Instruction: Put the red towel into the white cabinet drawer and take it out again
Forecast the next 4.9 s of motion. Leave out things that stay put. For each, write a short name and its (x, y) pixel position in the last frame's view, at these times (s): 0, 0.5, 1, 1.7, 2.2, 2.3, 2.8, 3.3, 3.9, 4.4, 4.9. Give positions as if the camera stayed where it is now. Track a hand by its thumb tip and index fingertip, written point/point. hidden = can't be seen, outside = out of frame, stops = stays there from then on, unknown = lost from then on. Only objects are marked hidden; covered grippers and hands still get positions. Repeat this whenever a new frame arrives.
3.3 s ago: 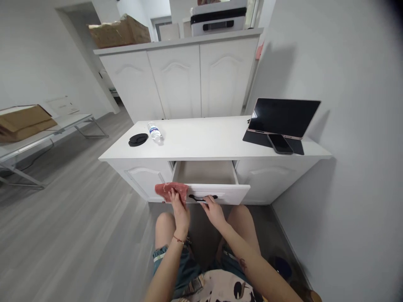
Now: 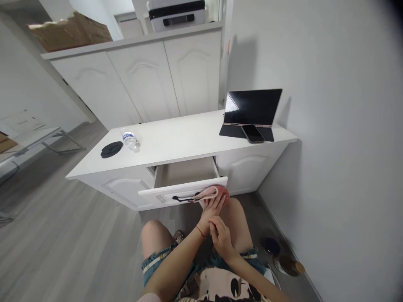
red patterned towel: (212, 194) (179, 207) (161, 206) (170, 221) (178, 233) (179, 233) (181, 237) (190, 252) (194, 266) (175, 217) (170, 208)
white drawer with black handle: (184, 194) (184, 194) (186, 193) (186, 193) (186, 181) (186, 177) (185, 171) stops
left hand: (217, 208)/(224, 198) (182, 217)/(188, 209) (166, 220)/(165, 203) unknown
right hand: (212, 225)/(207, 220) (207, 224)/(201, 220) (193, 206)/(189, 199) (190, 201)/(187, 198) (189, 187)/(186, 185) (189, 182)/(186, 181) (189, 175)/(186, 173) (196, 237)/(192, 235) (200, 250)/(197, 244) (199, 208)/(198, 204) (195, 194)/(192, 187)

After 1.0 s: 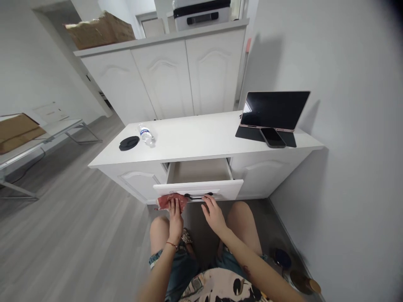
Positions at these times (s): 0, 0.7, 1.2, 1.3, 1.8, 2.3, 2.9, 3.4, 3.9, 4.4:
red patterned towel: (173, 201) (181, 217) (188, 230) (189, 230) (191, 234) (198, 250) (203, 265) (186, 214) (180, 204) (178, 204)
white drawer with black handle: (198, 191) (199, 191) (198, 180) (198, 175) (197, 170) stops
right hand: (205, 205)/(201, 197) (202, 200)/(199, 196) (201, 186)/(198, 184) (201, 181)/(198, 179) (201, 173)/(198, 171) (205, 236)/(201, 234) (211, 249)/(207, 243) (209, 207)/(208, 204) (204, 193)/(201, 186) (202, 201)/(201, 194)

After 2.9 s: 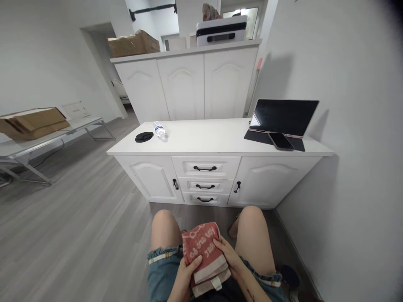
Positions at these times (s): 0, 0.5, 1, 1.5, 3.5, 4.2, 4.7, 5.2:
red patterned towel: (205, 253) (190, 205) (185, 197) (183, 196) (202, 194) (218, 205) (219, 191) (212, 187)
white drawer with black handle: (205, 185) (205, 185) (204, 181) (205, 185) (206, 213) (206, 213) (205, 215) (204, 217)
left hand: (201, 255)/(201, 250) (190, 203)/(188, 199) (185, 195)/(182, 192) (180, 194)/(178, 191) (212, 202)/(208, 192) (209, 212)/(224, 212) (215, 199)/(223, 191) (211, 189)/(210, 181)
right hand: (213, 239)/(209, 235) (213, 204)/(212, 201) (208, 192)/(206, 185) (206, 199)/(205, 192) (206, 225)/(204, 226) (206, 224)/(204, 225) (208, 226)/(205, 228) (208, 227)/(204, 229)

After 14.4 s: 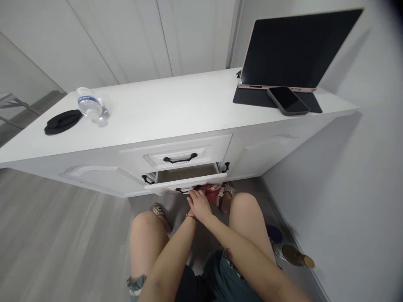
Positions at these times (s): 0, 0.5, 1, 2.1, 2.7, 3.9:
red patterned towel: (197, 191) (214, 190) hidden (150, 196) (146, 199) (159, 199)
right hand: (189, 197)/(187, 191) (185, 203)/(178, 199) (186, 205)/(179, 202) (191, 196)/(188, 190) (189, 187)/(188, 188) (189, 196)/(186, 188)

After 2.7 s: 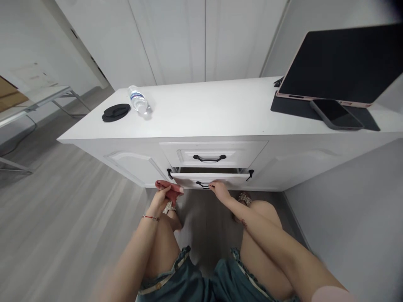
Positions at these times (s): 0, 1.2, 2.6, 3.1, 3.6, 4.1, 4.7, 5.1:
red patterned towel: (170, 190) (180, 192) (207, 209) (203, 209) (186, 206) (180, 206) (177, 206) (169, 211)
white drawer with black handle: (210, 155) (210, 155) (210, 155) (210, 155) (210, 155) (208, 155) (209, 159) (210, 169)
left hand: (170, 185)/(168, 184) (180, 186)/(180, 184) (195, 202)/(201, 198) (196, 210)/(196, 197) (181, 201)/(182, 195) (177, 199)/(176, 196) (174, 199)/(171, 195) (166, 206)/(163, 204)
right hand: (209, 186)/(207, 187) (209, 195)/(206, 187) (213, 205)/(210, 193) (221, 194)/(219, 188) (222, 198)/(221, 195) (210, 168)/(208, 157) (207, 167)/(206, 168) (208, 178)/(206, 177)

